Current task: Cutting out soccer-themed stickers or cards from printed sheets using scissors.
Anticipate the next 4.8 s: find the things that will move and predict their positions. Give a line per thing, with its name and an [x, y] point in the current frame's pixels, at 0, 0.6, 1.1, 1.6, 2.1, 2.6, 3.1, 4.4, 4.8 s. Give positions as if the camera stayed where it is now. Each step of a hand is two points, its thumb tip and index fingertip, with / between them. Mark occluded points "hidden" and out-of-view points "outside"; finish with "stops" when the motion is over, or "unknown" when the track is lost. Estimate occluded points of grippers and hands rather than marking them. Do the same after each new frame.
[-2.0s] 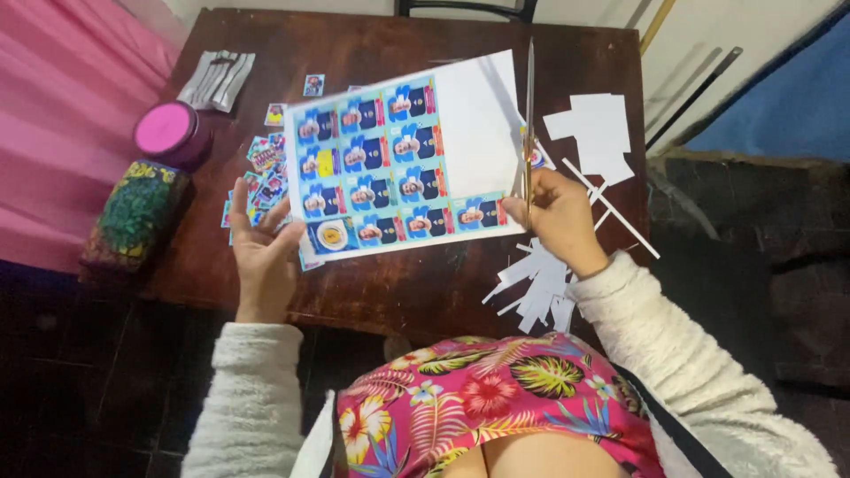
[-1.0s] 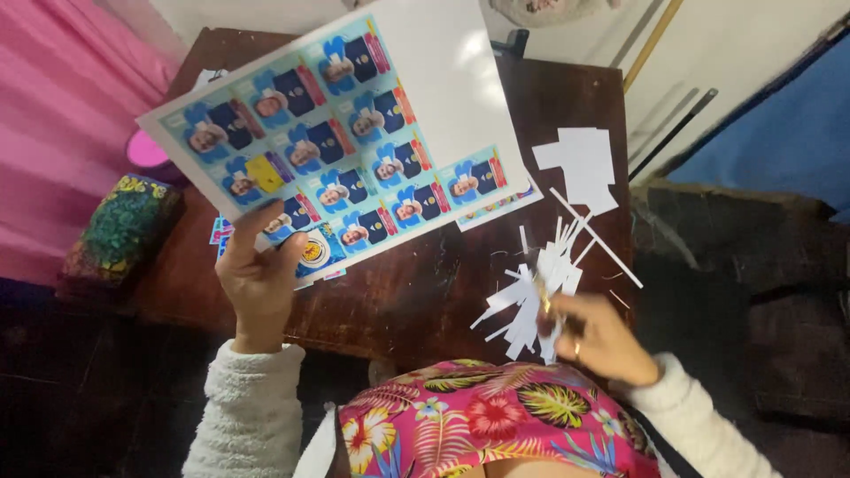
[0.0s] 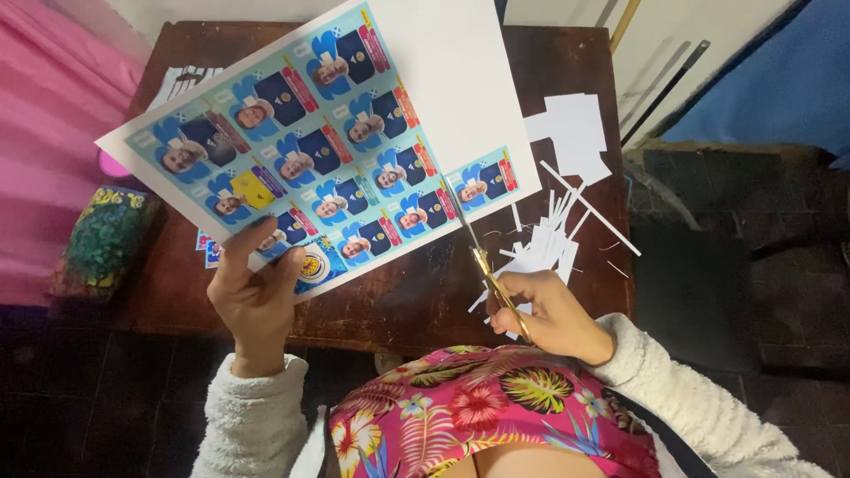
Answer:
sticker sheet of navy-shirted soccer players: [313, 159] [311, 156] [306, 155] [321, 166] [328, 175] [324, 176] [314, 176] [355, 209] [352, 209]
left hand: [299, 253]/[273, 227] [301, 251]/[274, 225] [297, 252]/[267, 223] [303, 263]/[278, 235] [308, 272]/[284, 245] [307, 271]/[285, 244] [300, 270]/[275, 245] [330, 294]/[313, 264] [328, 298]/[311, 266]
right hand: [491, 321]/[500, 318] [496, 312]/[505, 319] [492, 315]/[503, 319] [485, 321]/[510, 319] [483, 317]/[505, 317] [484, 318]/[502, 320] [525, 318]/[515, 332] [478, 306]/[495, 306] [478, 305]/[494, 308]

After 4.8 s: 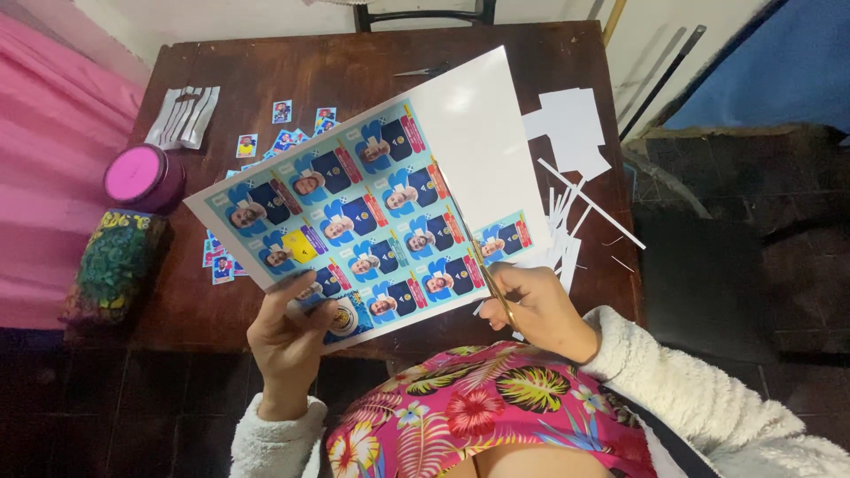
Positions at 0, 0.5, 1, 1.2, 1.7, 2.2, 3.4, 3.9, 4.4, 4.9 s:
sticker sheet of navy-shirted soccer players: [351, 220] [348, 222] [371, 238] [375, 246] [372, 244] [369, 249] [372, 258] [414, 227] [459, 227] [463, 227]
large gold-handled scissors: [479, 255] [478, 256] [482, 246] [482, 238] [478, 235] [475, 242] [435, 246] [494, 231] [544, 240] [554, 232]
white paper offcut with one sticker: hidden hidden hidden hidden hidden [492, 170] [471, 251] stops
left hand: [332, 309]/[313, 279] [328, 307]/[310, 279] [342, 320]/[329, 288] [347, 325]/[335, 296] [346, 327]/[333, 298] [342, 330]/[329, 300] [351, 305]/[345, 284] [380, 278]/[377, 251] [419, 276]/[418, 248] [419, 277]/[418, 251]
right hand: [482, 308]/[498, 310] [491, 312]/[496, 315] [489, 303]/[471, 287] [488, 297]/[472, 278] [480, 297]/[487, 291] [470, 300]/[487, 296] [433, 266]/[439, 281] [489, 261]/[483, 263] [533, 271]/[536, 276] [545, 269]/[534, 266]

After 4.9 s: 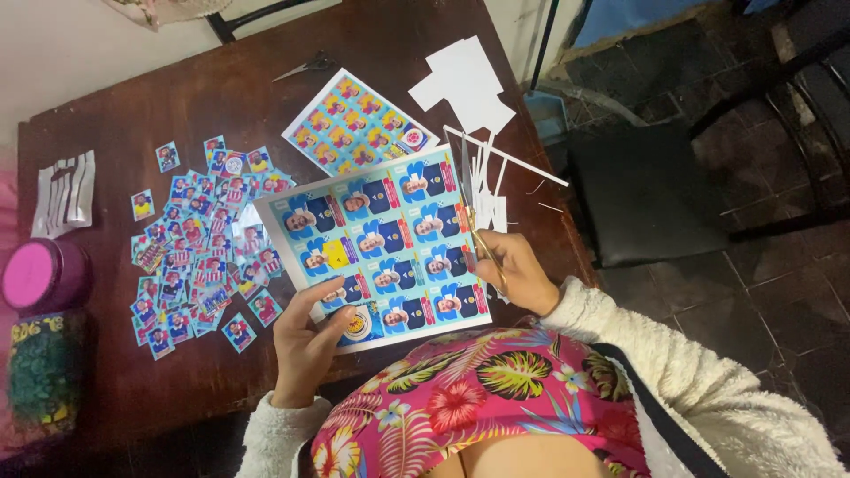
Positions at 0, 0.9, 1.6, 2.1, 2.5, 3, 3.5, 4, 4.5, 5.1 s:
sticker sheet of navy-shirted soccer players: [379, 247] [374, 250] [391, 226] [368, 163] [325, 147] [326, 149] [326, 149] [325, 151] [322, 150] [315, 153]
large gold-handled scissors: [473, 223] [468, 231] [447, 145] [511, 122] [501, 256] [501, 251] [500, 252] [499, 252] [498, 249] [497, 245]
left hand: [350, 313]/[340, 286] [349, 320]/[339, 293] [315, 259]/[329, 236] [345, 256]/[336, 230] [326, 242]/[306, 219] [327, 249]/[306, 223] stops
right hand: [472, 267]/[465, 262] [460, 270]/[476, 270] [464, 204]/[479, 195] [487, 198]/[497, 194] [512, 316]/[512, 305] [525, 316]/[512, 306] [523, 319]/[507, 306] [521, 319]/[509, 305] [518, 317]/[510, 305] [506, 303]/[514, 307]

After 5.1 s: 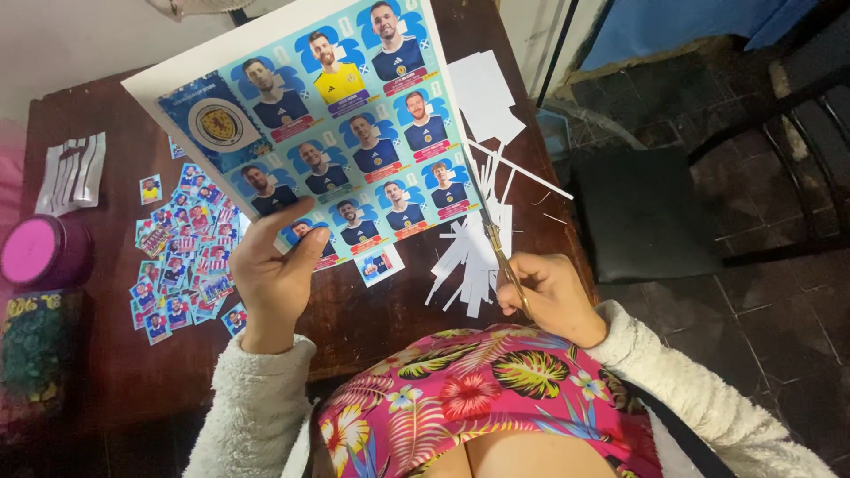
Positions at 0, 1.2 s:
sticker sheet of navy-shirted soccer players: [323, 133] [363, 181]
left hand: [325, 233]/[307, 205] [345, 267]/[336, 242]

